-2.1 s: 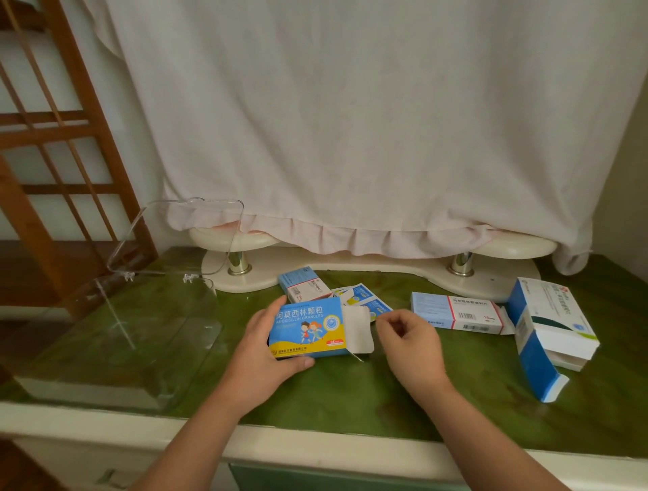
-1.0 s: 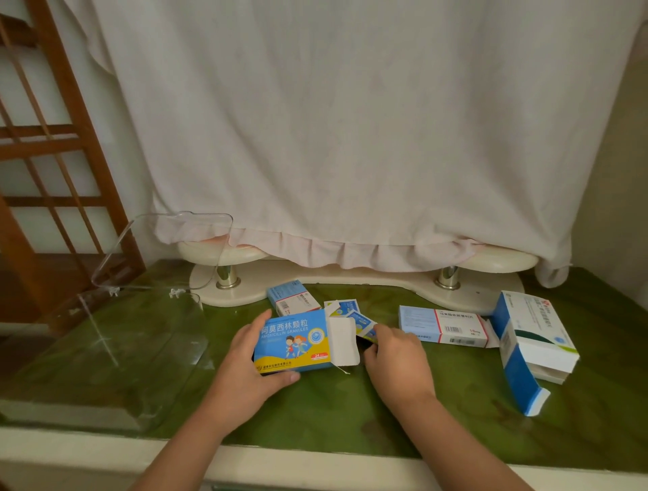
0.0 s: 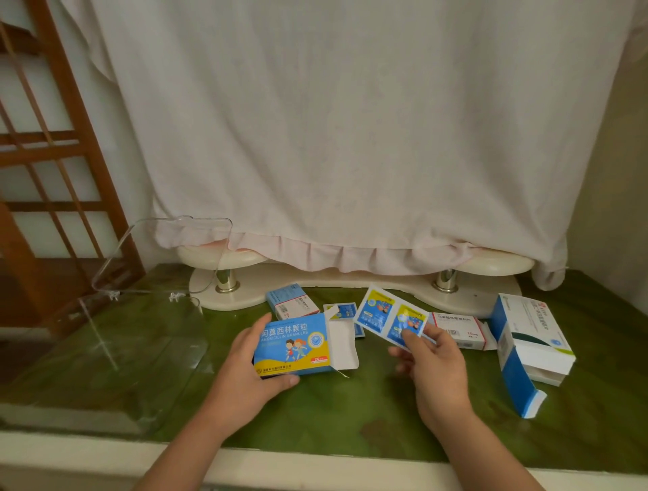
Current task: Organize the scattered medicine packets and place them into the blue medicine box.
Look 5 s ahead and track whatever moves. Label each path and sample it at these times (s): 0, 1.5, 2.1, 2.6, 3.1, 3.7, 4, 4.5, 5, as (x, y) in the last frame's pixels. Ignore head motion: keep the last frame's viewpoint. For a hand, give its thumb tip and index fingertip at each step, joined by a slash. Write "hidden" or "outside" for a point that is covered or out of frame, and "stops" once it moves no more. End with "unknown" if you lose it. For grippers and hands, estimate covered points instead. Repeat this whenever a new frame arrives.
blue and yellow medicine sachet strip: (344, 316) (344, 316) (344, 316) (342, 322) (355, 332) (365, 329) (377, 321) (379, 317) (348, 331)
right hand: (404, 331)/(414, 322) (332, 350)/(329, 346) (371, 343)/(362, 332) (348, 342)/(345, 329) (347, 348)/(354, 330) (360, 357)/(369, 362) (388, 329)/(382, 319) (399, 328)/(404, 318) (363, 337)/(368, 326)

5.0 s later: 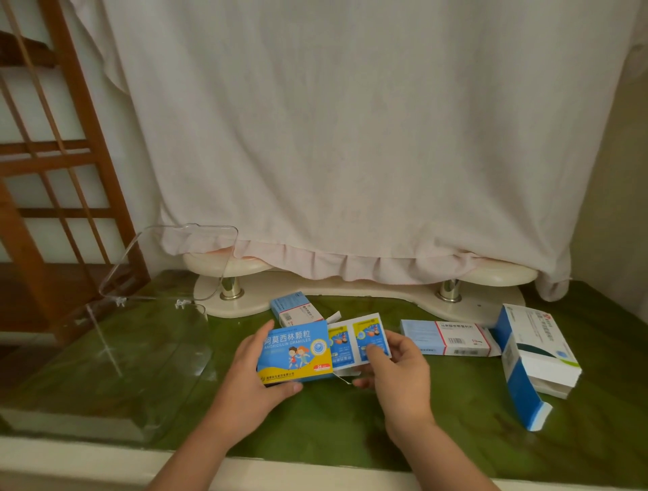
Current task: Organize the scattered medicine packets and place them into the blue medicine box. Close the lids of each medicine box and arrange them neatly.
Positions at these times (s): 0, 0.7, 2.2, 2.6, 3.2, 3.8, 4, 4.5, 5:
blue and yellow cartoon medicine box: (296, 353) (296, 354) (273, 337) (275, 335) (330, 345) (355, 364) (357, 362) stops
blue and yellow medicine sachet strip: (356, 341) (335, 342) hidden hidden hidden hidden hidden hidden hidden
left hand: (300, 387)/(273, 318) (299, 388)/(274, 320) (283, 361)/(237, 312) (283, 365)/(242, 313) (351, 385)/(302, 329) (340, 353)/(337, 317) (342, 350)/(338, 320) (343, 339)/(343, 324) (341, 332)/(343, 323)
right hand: (368, 346)/(373, 335) (337, 349)/(341, 351) (318, 360)/(327, 333) (310, 356)/(322, 311) (342, 345)/(383, 308) (359, 353)/(379, 314) (390, 327)/(392, 317) (381, 330)/(376, 314) (381, 330)/(375, 307)

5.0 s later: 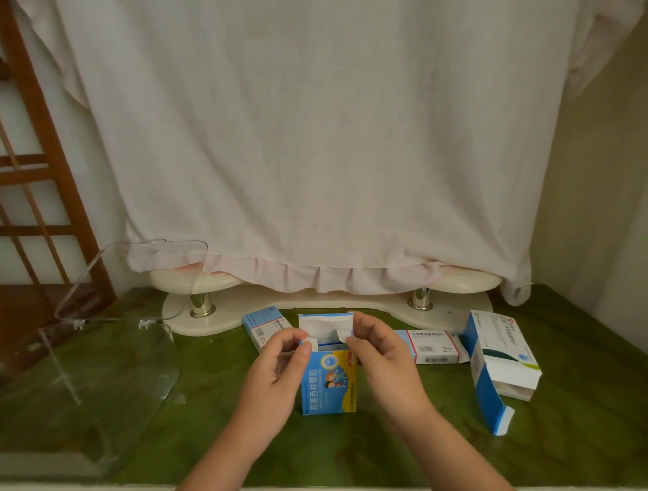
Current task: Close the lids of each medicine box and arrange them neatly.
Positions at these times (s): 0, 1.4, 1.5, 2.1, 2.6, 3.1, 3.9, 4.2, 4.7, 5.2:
blue and yellow cartoon medicine box: (329, 380) (318, 378) (317, 377) (320, 372) (329, 350) (331, 325) (338, 327) stops
small light blue and white medicine box: (267, 327) (267, 327) (267, 327) (267, 327) (267, 327) (269, 327) (271, 332) (284, 343) (304, 358) (315, 382)
left hand: (308, 347)/(312, 337) (302, 340)/(309, 330) (300, 343)/(309, 333) (307, 353)/(308, 337) (273, 346)/(271, 336) (252, 332)/(261, 313) (284, 362)/(277, 322) (314, 358)/(288, 324) (339, 365)/(294, 341) (305, 364)/(306, 341)
right hand: (350, 342)/(343, 319) (341, 349)/(333, 336) (340, 350)/(333, 337) (332, 364)/(345, 321) (359, 357)/(367, 349) (367, 332)/(375, 337) (387, 338)/(381, 344) (376, 346)/(372, 349) (328, 357)/(347, 331) (337, 363)/(347, 347)

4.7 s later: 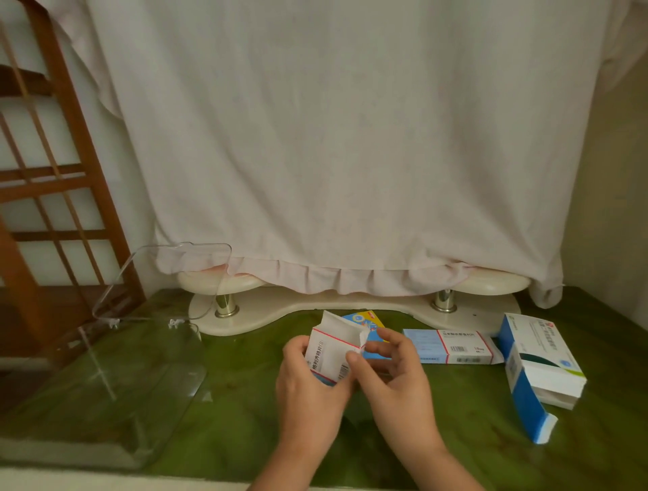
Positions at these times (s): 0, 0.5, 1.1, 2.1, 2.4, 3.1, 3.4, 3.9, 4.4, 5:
small light blue and white medicine box: (331, 358) (344, 383) (341, 382) (343, 383) (343, 383) (347, 378) (318, 362) (324, 352) (313, 345) (294, 347)
long pale blue and white medicine box: (448, 346) (448, 346) (448, 346) (448, 346) (448, 346) (448, 346) (448, 346) (448, 346) (449, 345) (404, 374)
left hand: (363, 367)/(318, 342) (329, 365)/(330, 342) (328, 362)/(332, 349) (323, 350)/(328, 336) (323, 348)/(330, 340) (332, 378)/(322, 338) (300, 356)/(287, 347) (325, 336)/(317, 320) (373, 373)/(364, 333) (404, 405)/(385, 338)
right hand: (351, 359)/(371, 333) (361, 365)/(371, 349) (371, 334)/(368, 321) (358, 351)/(352, 343) (361, 354)/(353, 345) (367, 359)/(361, 340) (393, 359)/(393, 342) (422, 369)/(420, 352) (421, 357)/(439, 326) (402, 408)/(384, 389)

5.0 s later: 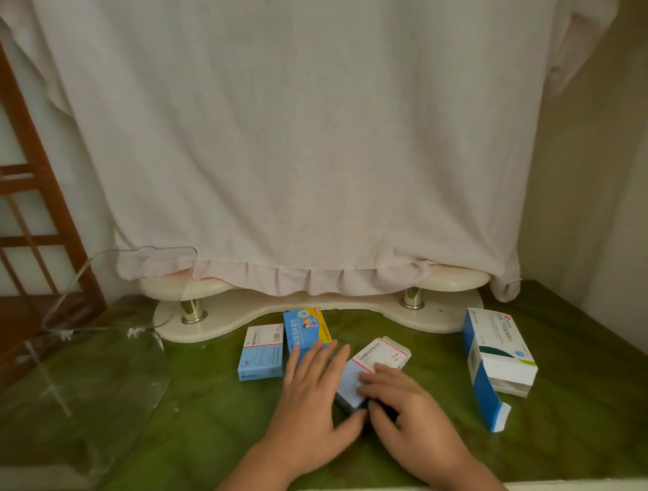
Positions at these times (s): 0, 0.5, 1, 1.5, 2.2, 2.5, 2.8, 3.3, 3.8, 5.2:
blue and yellow cartoon medicine box: (308, 333) (290, 326) stops
long pale blue and white medicine box: (370, 373) (358, 361) (354, 349) (337, 388) (341, 380) (341, 379) (340, 379) (340, 379) (340, 379) (356, 380)
left hand: (369, 403)/(351, 338) (360, 398)/(342, 340) (364, 409)/(320, 331) (323, 369)/(318, 335) (330, 359)/(329, 336) (323, 332)/(328, 318) (322, 336)/(328, 327) (323, 342)/(332, 327) (325, 349)/(332, 326) (364, 399)/(354, 371)
right hand: (369, 406)/(351, 388) (401, 364)/(402, 352) (370, 344)/(377, 327) (355, 376)/(347, 350) (365, 337)/(352, 327) (367, 337)/(353, 324) (362, 337)/(353, 323) (361, 343)/(351, 332) (358, 351)/(347, 338) (466, 336)/(499, 323)

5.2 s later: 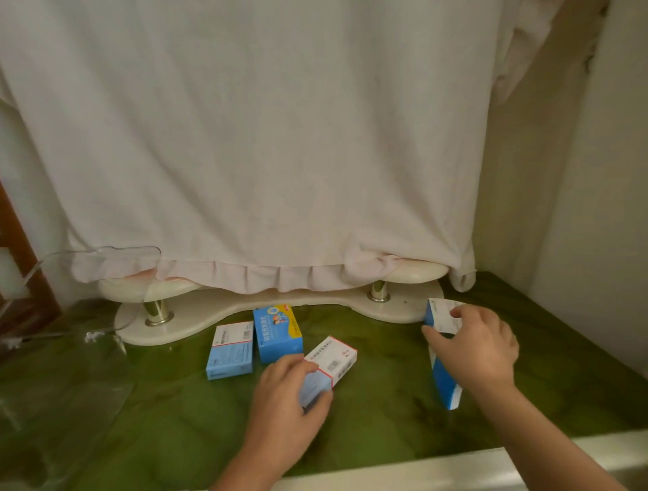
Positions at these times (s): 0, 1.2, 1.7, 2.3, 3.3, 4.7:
long pale blue and white medicine box: (323, 371) (329, 347) hidden hidden hidden hidden
large white and blue medicine box: (464, 337) (404, 333) (328, 365) (305, 372) (307, 381) (301, 380)
left hand: (332, 389)/(322, 363) (343, 384)/(324, 328) (339, 404)/(305, 332) (313, 378)/(289, 328) (308, 355)/(312, 338) (290, 343)/(303, 325)
right hand: (425, 324)/(454, 311) (405, 317)/(414, 325) (363, 318)/(340, 363) (319, 344)/(332, 302) (336, 325)/(338, 301) (320, 350)/(311, 333)

